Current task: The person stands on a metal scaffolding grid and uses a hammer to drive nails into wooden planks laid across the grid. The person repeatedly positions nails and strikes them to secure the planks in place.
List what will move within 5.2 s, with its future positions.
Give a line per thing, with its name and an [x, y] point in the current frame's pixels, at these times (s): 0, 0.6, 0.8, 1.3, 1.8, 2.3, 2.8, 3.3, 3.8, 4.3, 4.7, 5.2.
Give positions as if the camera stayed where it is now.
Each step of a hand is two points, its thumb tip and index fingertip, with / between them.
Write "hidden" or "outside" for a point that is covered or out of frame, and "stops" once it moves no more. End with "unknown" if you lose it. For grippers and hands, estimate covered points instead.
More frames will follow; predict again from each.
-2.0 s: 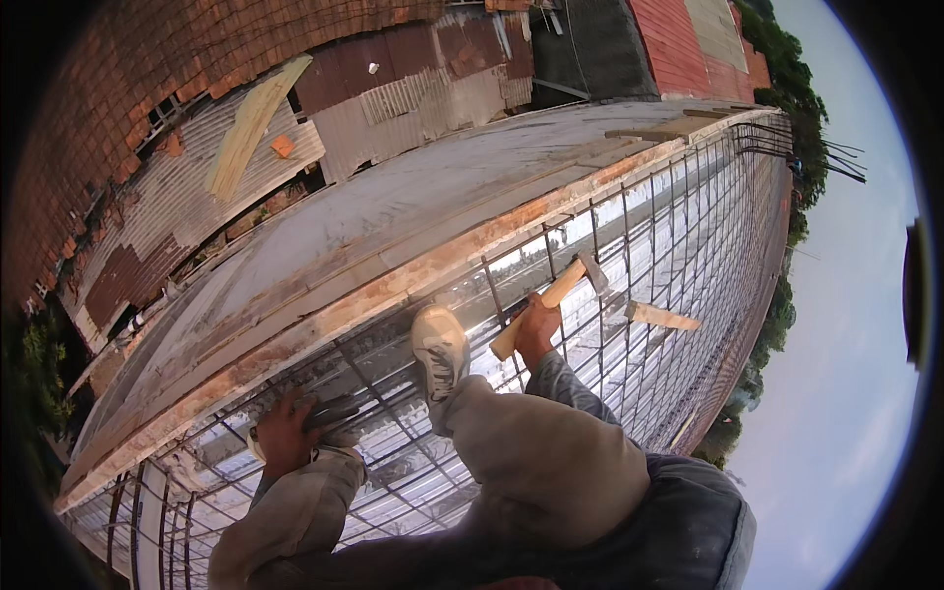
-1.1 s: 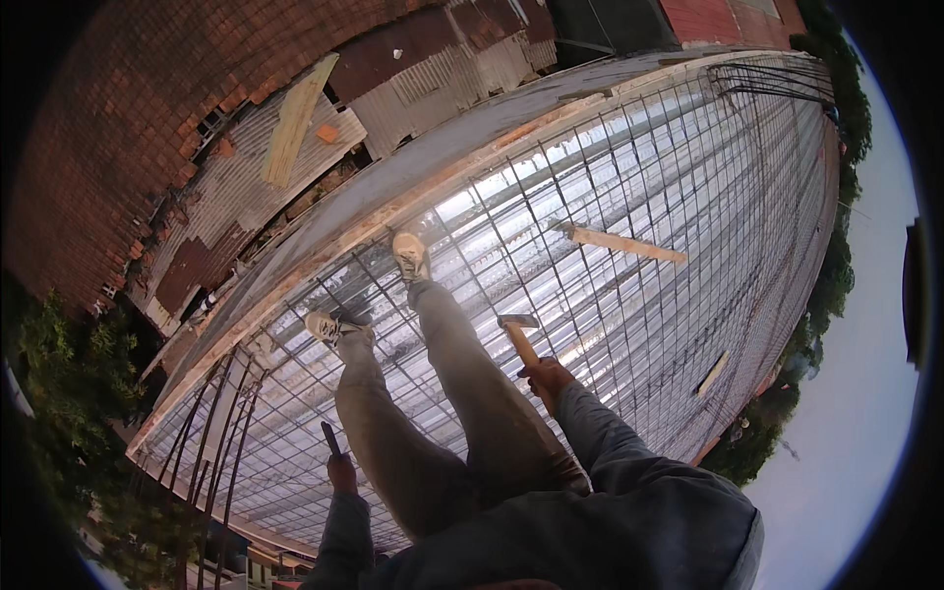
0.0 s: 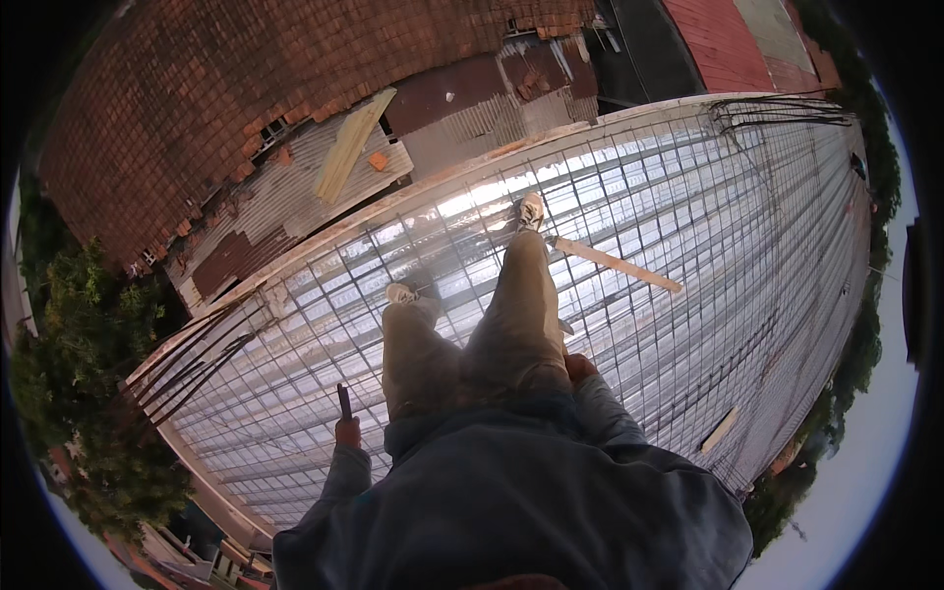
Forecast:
wooden-handled hammer: [565, 339] [640, 251] [652, 238] [650, 218] [648, 201] [646, 187] [633, 181] [628, 184] hidden hidden hidden [611, 157]
metal pincers with dark handles: [345, 403] [447, 308] [469, 295] [420, 274] [487, 278] [517, 230] [501, 215] [536, 192] [558, 167] [555, 167] [568, 156] [614, 128]
left hand: [354, 411]/[354, 418] [462, 324]/[461, 333] [479, 312]/[475, 320] [439, 284]/[440, 293] [501, 290]/[501, 300] [530, 235]/[529, 238] [507, 219]/[503, 222] [531, 196]/[529, 190] [546, 180]/[550, 174] [551, 173]/[548, 173] [519, 151]/[510, 137] [503, 162]/[498, 148]
right hand: [547, 369]/[551, 364] [643, 267]/[642, 272] [653, 249]/[652, 258] [645, 251]/[644, 258] [663, 234]/[662, 241] [648, 188]/[651, 194] [624, 183]/[628, 189] [612, 183]/[615, 193] [569, 157]/[561, 160] [562, 173]/[553, 175] [585, 158]/[570, 151] [628, 135]/[619, 125]

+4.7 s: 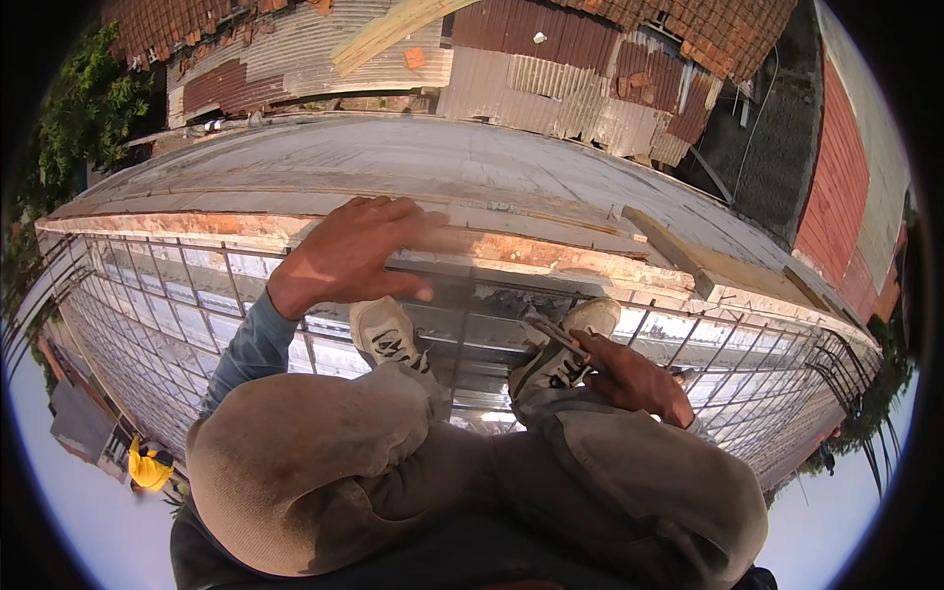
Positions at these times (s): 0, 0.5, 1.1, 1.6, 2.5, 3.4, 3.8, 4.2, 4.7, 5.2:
metal pincers with dark handles: [568, 341] [709, 358] [718, 334] [717, 327] [722, 335] [716, 329] [698, 375] [704, 363] [703, 368] [683, 360]
left hand: [432, 283]/[447, 219] [402, 257]/[406, 219] [406, 251]/[410, 210] [407, 252]/[409, 212] [403, 262]/[407, 232] [404, 254]/[407, 222] [407, 251]/[407, 221] [400, 250]/[402, 218] stops
right hand: [594, 381]/[584, 332] [713, 399]/[722, 365] [737, 368]/[746, 348] [736, 350]/[745, 357] [753, 359]/[753, 344] [740, 370]/[742, 359] [692, 413]/[679, 396] [713, 393]/[679, 387] [703, 383]/[676, 379] [675, 361]/[671, 363]

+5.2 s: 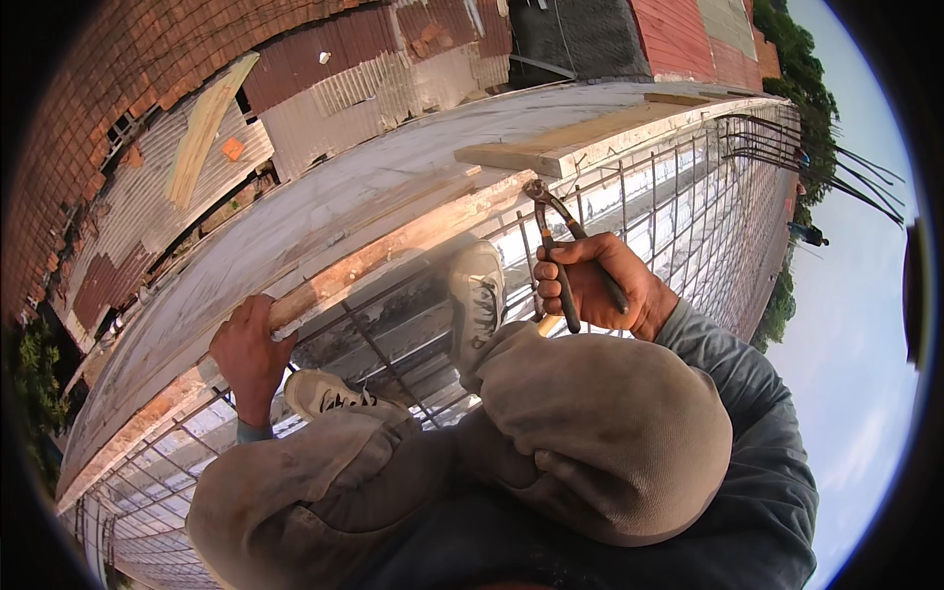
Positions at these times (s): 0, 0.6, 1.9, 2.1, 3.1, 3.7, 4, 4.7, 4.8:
metal pincers with dark handles: [563, 243] [520, 238] [586, 203] [583, 192] [594, 210] [563, 247] [579, 237] [596, 213] [598, 208]
right hand: [556, 250]/[554, 255] [495, 241]/[494, 240] [620, 228]/[622, 227] [626, 212]/[626, 207] [609, 230]/[602, 239] [555, 261]/[558, 266] [587, 251]/[582, 254] [623, 239]/[617, 241] [630, 233]/[628, 235]

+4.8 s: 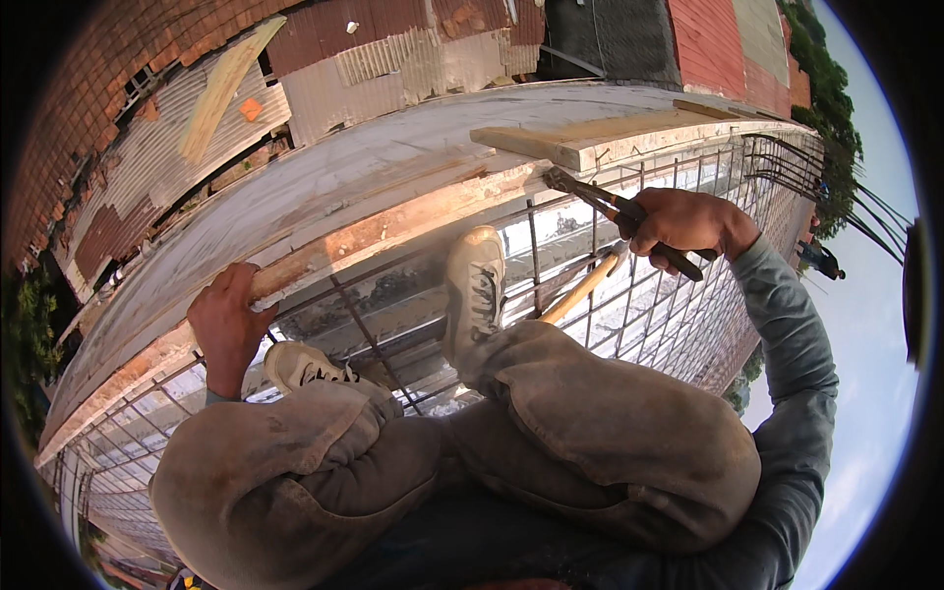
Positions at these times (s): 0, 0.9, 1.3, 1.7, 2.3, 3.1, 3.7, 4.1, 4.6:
metal pincers with dark handles: [615, 209] [621, 208] [605, 225] [598, 233] [593, 230] [591, 221] [580, 240] [587, 244] [606, 182]
right hand: [645, 241]/[643, 243] [648, 235]/[644, 229] [609, 245]/[597, 256] [597, 260]/[596, 265] [615, 268]/[597, 263] [595, 244]/[577, 249] [570, 257]/[570, 265] [584, 265]/[572, 263] [649, 203]/[651, 195]

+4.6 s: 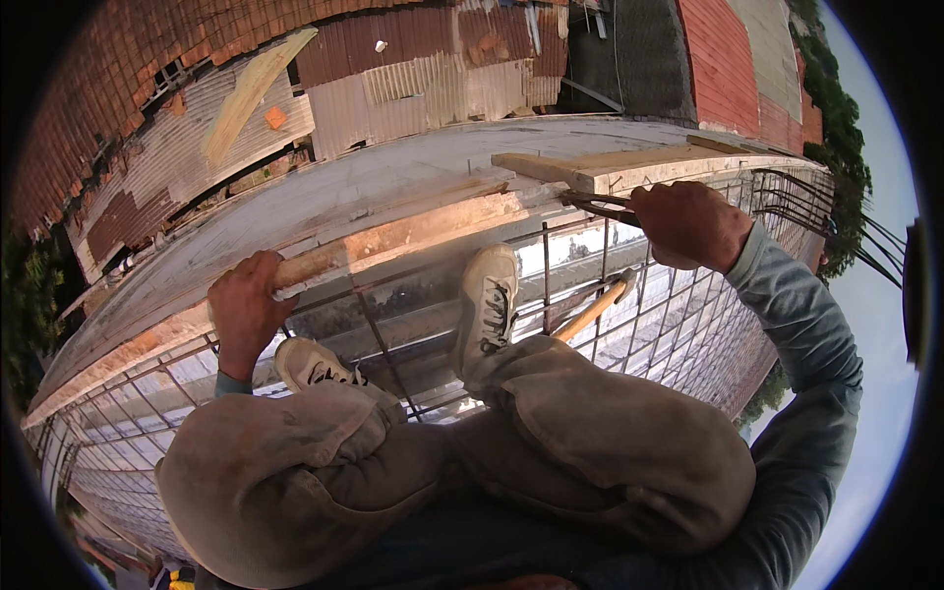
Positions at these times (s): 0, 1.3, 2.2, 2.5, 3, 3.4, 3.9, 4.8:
metal pincers with dark handles: [619, 208] [629, 229] [626, 228] [731, 242] [503, 259] [470, 253] [657, 301] [606, 330]
small steel nail: hidden hidden hidden [679, 179] [444, 229] [401, 235] hidden hidden
left hand: [290, 297]/[275, 268] [290, 298]/[277, 264] [290, 301]/[277, 269] [294, 300]/[281, 264] [453, 258]/[435, 232] [407, 244]/[393, 225] [319, 226]/[319, 217] [336, 210]/[338, 208]
right hand: [658, 229]/[660, 222] [652, 266]/[638, 260] [648, 270]/[650, 265] [749, 302]/[727, 290] [522, 303]/[515, 276] [496, 302]/[474, 266] [623, 329]/[635, 308] [589, 328]/[599, 324]

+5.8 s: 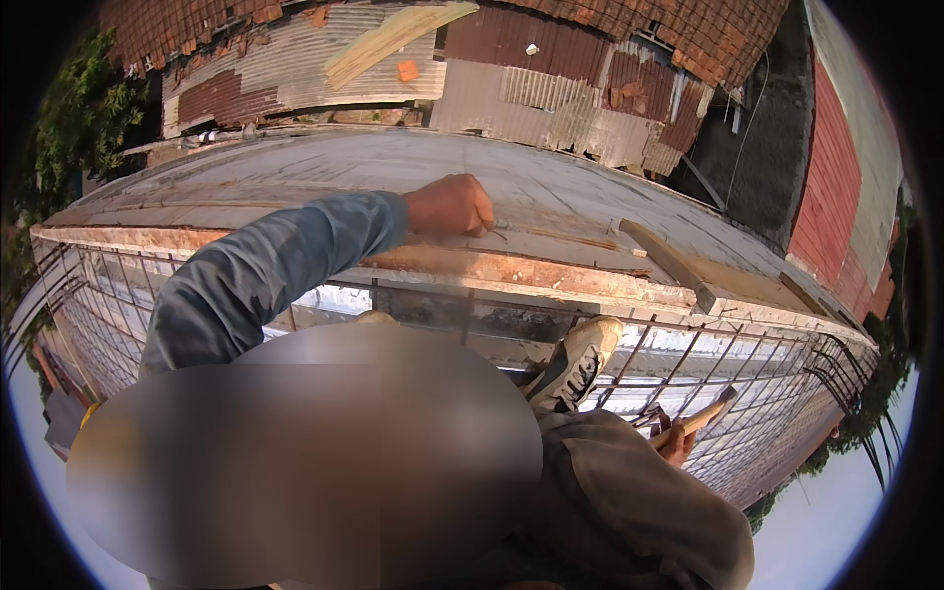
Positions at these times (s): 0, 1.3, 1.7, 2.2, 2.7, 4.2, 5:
wooden-handled hammer: [689, 425] [567, 230] [565, 235] [569, 235] [567, 248] [585, 193] [565, 251]
left hand: [476, 233]/[486, 225] [499, 236]/[491, 230] [491, 233]/[482, 231] stops
right hand: [680, 415]/[680, 416] [581, 252]/[575, 214] [581, 261]/[575, 225] [579, 244]/[576, 200] [581, 258]/[574, 209] [584, 210]/[578, 163] [587, 269]/[571, 222]

